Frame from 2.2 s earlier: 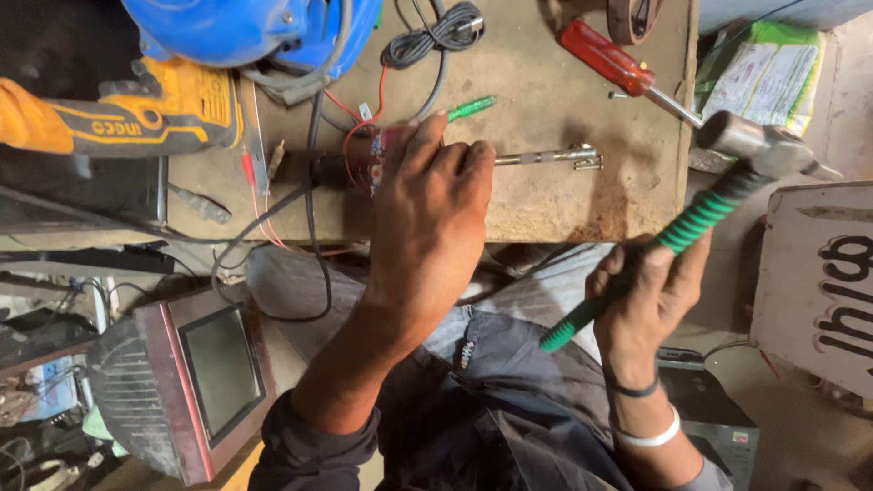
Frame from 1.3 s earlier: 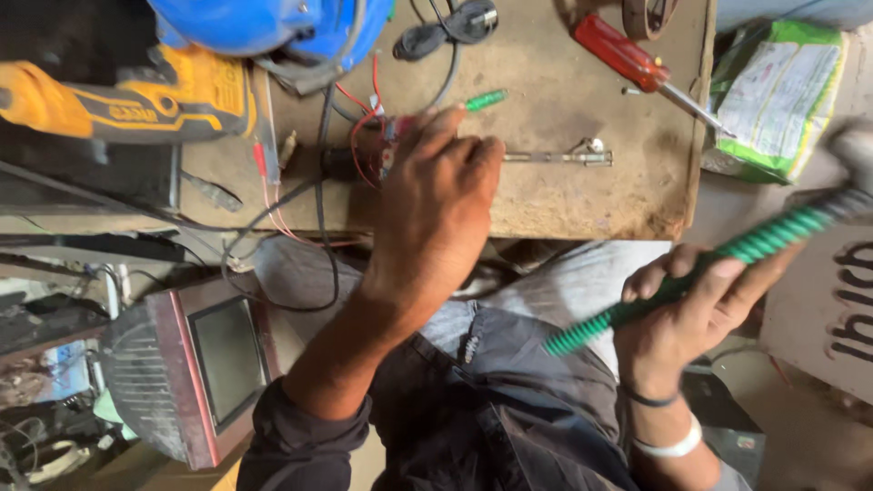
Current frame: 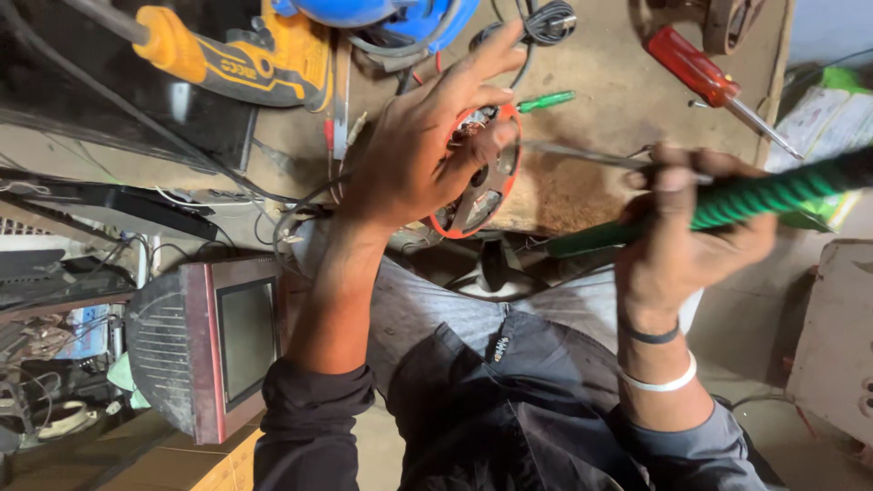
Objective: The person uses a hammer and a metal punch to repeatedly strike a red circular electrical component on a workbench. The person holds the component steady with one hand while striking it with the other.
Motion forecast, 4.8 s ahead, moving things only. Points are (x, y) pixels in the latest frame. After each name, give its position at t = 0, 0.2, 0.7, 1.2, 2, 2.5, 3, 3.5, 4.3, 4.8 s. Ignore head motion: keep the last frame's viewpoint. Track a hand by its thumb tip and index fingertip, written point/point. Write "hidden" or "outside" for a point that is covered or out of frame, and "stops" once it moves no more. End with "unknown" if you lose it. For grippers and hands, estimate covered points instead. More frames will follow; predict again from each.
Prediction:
hammer with green handle: (750, 198) (758, 216) (718, 187) (706, 192) (769, 233) (697, 172) (672, 223) (649, 215) (696, 218) (629, 273)
metal punch rod: (614, 161) (624, 148) (569, 156) (568, 164) (576, 133) (594, 171) (531, 170) (545, 183) (554, 173) (468, 169)
red circular motor housing: (471, 170) (472, 172) (475, 177) (466, 147) (475, 151) (457, 210) (451, 179) (459, 192) (454, 152) (444, 168)
left hand: (511, 130)/(503, 33) (493, 93)/(499, 19) (492, 120)/(509, 53) (565, 172)/(533, 157) (546, 143)/(543, 151) (579, 180)/(570, 143) (499, 43)/(520, 38) (503, 156)/(491, 100) (533, 141)/(511, 153) (459, 133)/(441, 142)
right hand: (666, 167)/(697, 164) (707, 170)/(728, 172) (612, 163)/(644, 164) (606, 173)/(632, 175) (774, 255)/(727, 216) (629, 171)/(656, 172) (579, 190)/(620, 199) (577, 191)/(608, 202) (647, 242)/(658, 213) (617, 300)/(614, 258)

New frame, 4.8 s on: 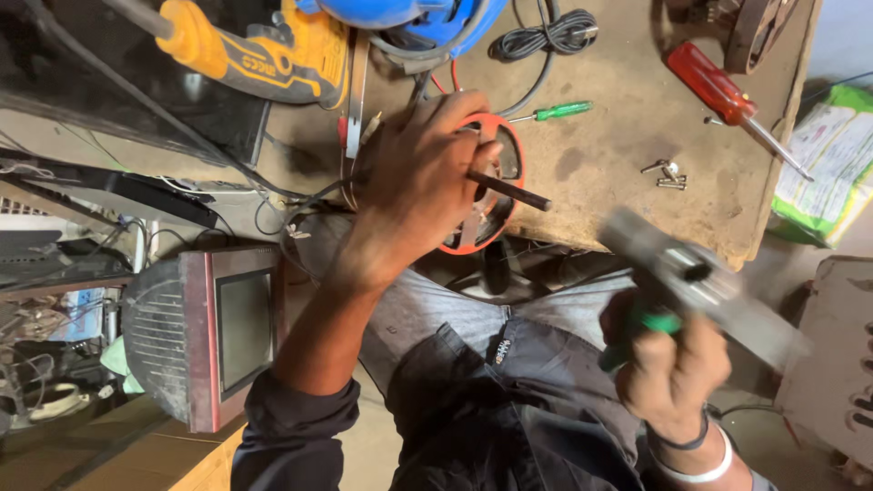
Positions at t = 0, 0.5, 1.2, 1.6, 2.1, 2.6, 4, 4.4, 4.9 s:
hammer with green handle: (662, 307) (710, 299) (756, 351) (686, 320) (791, 372) (697, 253) (671, 262) (664, 269) (660, 266)
metal punch rod: (502, 187) (519, 191) (496, 201) (521, 211) (501, 175) (572, 212) (551, 202) (538, 195) (550, 200)
red circular motor housing: (477, 184) (479, 190) (482, 196) (476, 202) (471, 191) (503, 183) (480, 209) (480, 201) (486, 192)
left hand: (498, 151)/(475, 157) (504, 164)/(490, 162) (487, 158)/(469, 169) (502, 174)/(484, 176) (489, 142)/(473, 148) (547, 168)/(529, 177) (466, 165)/(482, 117) (471, 162)/(502, 114) (503, 184)/(512, 159)
right hand: (650, 334)/(644, 289) (718, 328)/(689, 265) (752, 389)/(731, 315) (657, 339)/(654, 290) (800, 390)/(782, 332) (614, 238)/(660, 217) (594, 224)/(634, 226) (583, 225)/(627, 231) (580, 222)/(623, 224)

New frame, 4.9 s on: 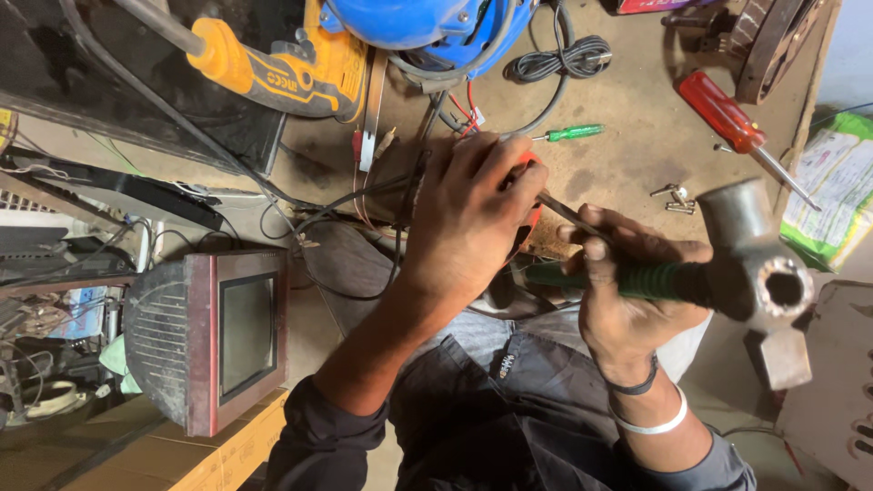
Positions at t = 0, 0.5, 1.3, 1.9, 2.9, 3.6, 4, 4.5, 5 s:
hammer with green handle: (675, 281) (663, 305) (692, 330) (691, 320) (705, 324) (771, 342) (706, 283) (724, 288) (737, 302)
metal punch rod: (566, 211) (558, 205) (535, 195) (582, 217) (549, 208) (540, 218) (601, 230) (620, 243) (633, 256)
red circular motor housing: (502, 202) (511, 208) (497, 217) (507, 206) (489, 210) (488, 212) (494, 205) (516, 220) (547, 185)
left hand: (519, 194)/(530, 169) (516, 192)/(540, 151) (500, 187)/(512, 166) (543, 214)/(547, 190) (529, 212)/(523, 161) (518, 203)/(520, 157) (552, 211)/(575, 162) (541, 143)/(541, 73) (562, 254)/(505, 199)
right hand: (596, 235)/(638, 237) (636, 308)/(648, 283) (658, 346)/(673, 292) (696, 361)/(711, 330) (671, 329)/(692, 321) (709, 320)/(726, 294) (643, 249)/(663, 240) (685, 268)/(681, 257) (691, 285)/(691, 271)

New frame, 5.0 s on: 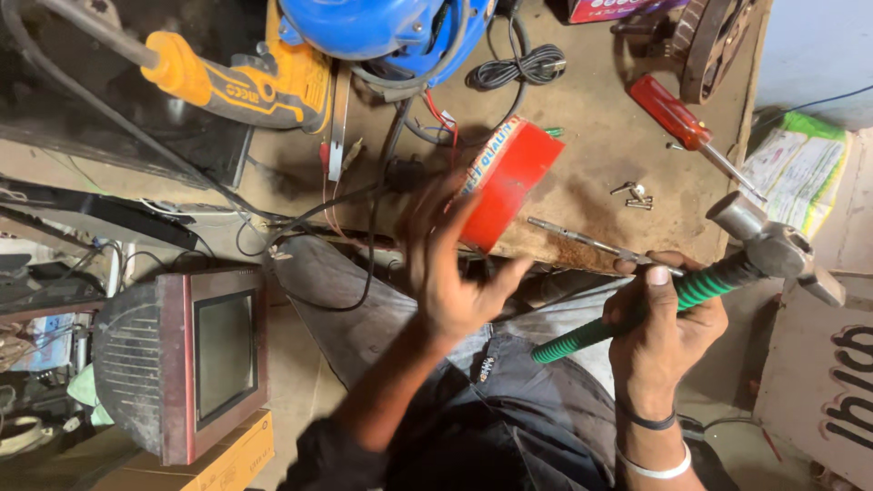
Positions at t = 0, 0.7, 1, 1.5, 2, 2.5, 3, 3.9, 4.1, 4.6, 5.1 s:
hammer with green handle: (703, 285) (729, 283) (714, 258) (689, 266) (695, 278) (699, 279) (694, 367) (751, 402) (663, 311) (746, 339) (665, 298)
metal punch rod: (603, 247) (617, 225) (604, 195) (612, 204) (620, 218) (631, 222) (598, 226) (600, 239) (592, 236) (638, 233) (607, 228)
red circular motor housing: (507, 181) (504, 173) (529, 193) (544, 187) (563, 175) (541, 182) (553, 181) (553, 177) (559, 180) (564, 191) (548, 182)
left hand: (528, 248)/(467, 197) (471, 181)/(454, 155) (516, 220)/(466, 168) (507, 223)/(503, 126) (597, 223)/(604, 141) (616, 190)/(620, 143) (570, 181)/(586, 143) (561, 201)/(587, 163) (576, 209)/(598, 161) (533, 203)/(544, 72) (589, 211)/(596, 177)
right hand: (659, 271)/(658, 258) (682, 260)/(685, 249) (666, 224)/(665, 219) (648, 230)/(652, 224) (649, 244)/(659, 232) (649, 241)/(652, 232) (661, 376)/(668, 349) (688, 338)/(736, 318) (656, 280)/(659, 255) (677, 267)/(691, 258) (609, 245)/(635, 227)

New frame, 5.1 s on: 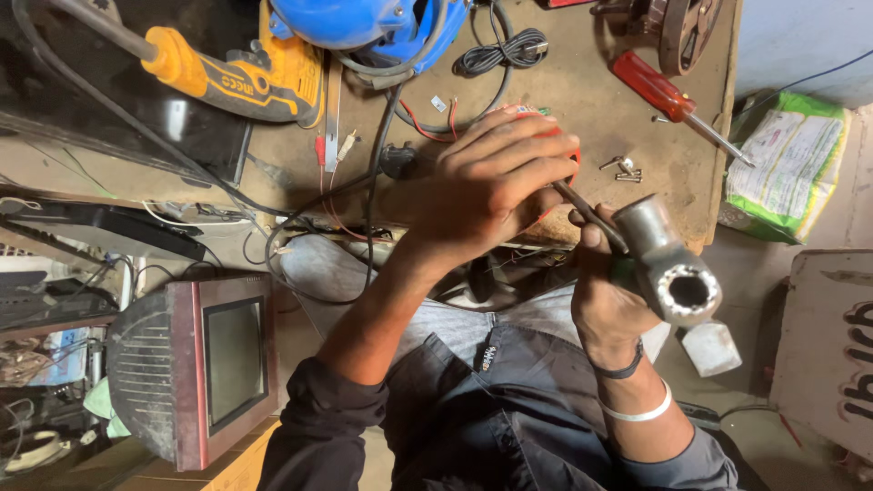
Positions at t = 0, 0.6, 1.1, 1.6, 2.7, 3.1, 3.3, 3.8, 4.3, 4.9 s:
hammer with green handle: (648, 276) (651, 281) (668, 332) (679, 345) (686, 286) (690, 282) (747, 295) (698, 276) (717, 299) (678, 277)
metal punch rod: (587, 209) (591, 222) (539, 175) (561, 182) (520, 230) (596, 241) (619, 209) (608, 203) (609, 220) (581, 207)
red circular motor housing: (525, 166) (535, 167) (521, 173) (518, 174) (516, 193) (518, 179) (525, 179) (529, 187) (518, 202) (516, 183)
left hand: (567, 192)/(571, 159) (587, 194)/(570, 164) (547, 146)/(526, 133) (552, 151)/(528, 137) (547, 179)/(534, 134) (604, 209)/(602, 140) (536, 181)/(528, 101) (522, 187)/(530, 124) (499, 178)/(496, 142) (484, 180)/(492, 129)
right hand: (591, 226)/(616, 207) (601, 248)/(640, 233) (648, 339)/(652, 307) (638, 343)/(654, 327) (641, 286)/(652, 259) (598, 257)/(619, 237) (673, 235)/(683, 231) (638, 222)/(647, 215) (647, 241)/(654, 234) (615, 227)/(625, 215)

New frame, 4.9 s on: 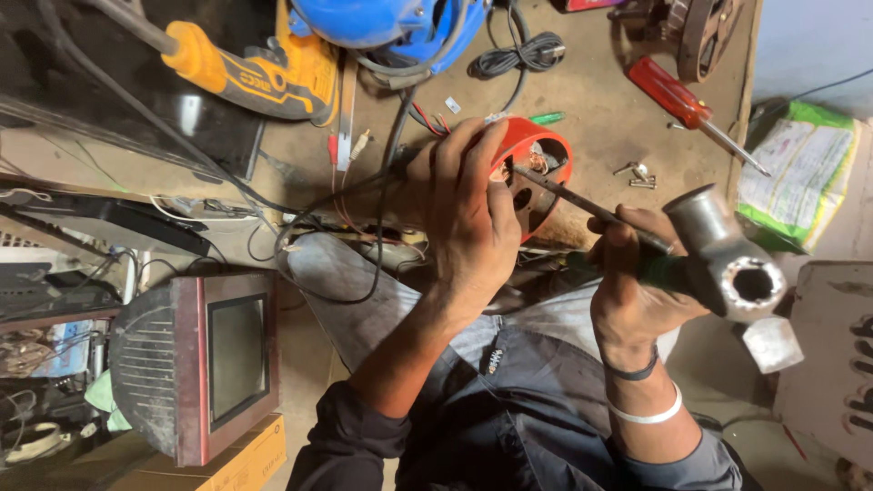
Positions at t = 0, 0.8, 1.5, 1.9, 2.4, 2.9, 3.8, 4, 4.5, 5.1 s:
hammer with green handle: (682, 276) (631, 281) (670, 285) (665, 353) (734, 461) (676, 344) (716, 410) (635, 320) (726, 294) (626, 204)
metal punch rod: (587, 205) (543, 205) (553, 206) (540, 196) (550, 209) (538, 185) (545, 207) (552, 195) (470, 167) (416, 156)
red circular motor housing: (521, 180) (525, 180) (518, 188) (517, 183) (522, 181) (512, 184) (521, 201) (519, 191) (508, 183) (503, 178)
left hand: (490, 177)/(499, 126) (555, 181)/(519, 132) (512, 181)/(533, 165) (517, 175)/(527, 162) (521, 176)/(533, 165) (510, 170)/(521, 161) (523, 175)/(533, 166) (526, 178)/(536, 167) (489, 157)/(494, 142) (451, 157)/(464, 140)
right hand: (620, 225)/(630, 213) (568, 232)/(585, 219) (609, 270)/(629, 256) (640, 365)/(664, 337) (652, 400)/(665, 403) (636, 381)/(660, 377) (630, 362)/(655, 340) (632, 348)/(658, 325) (684, 298)/(719, 261) (602, 210)/(621, 181)

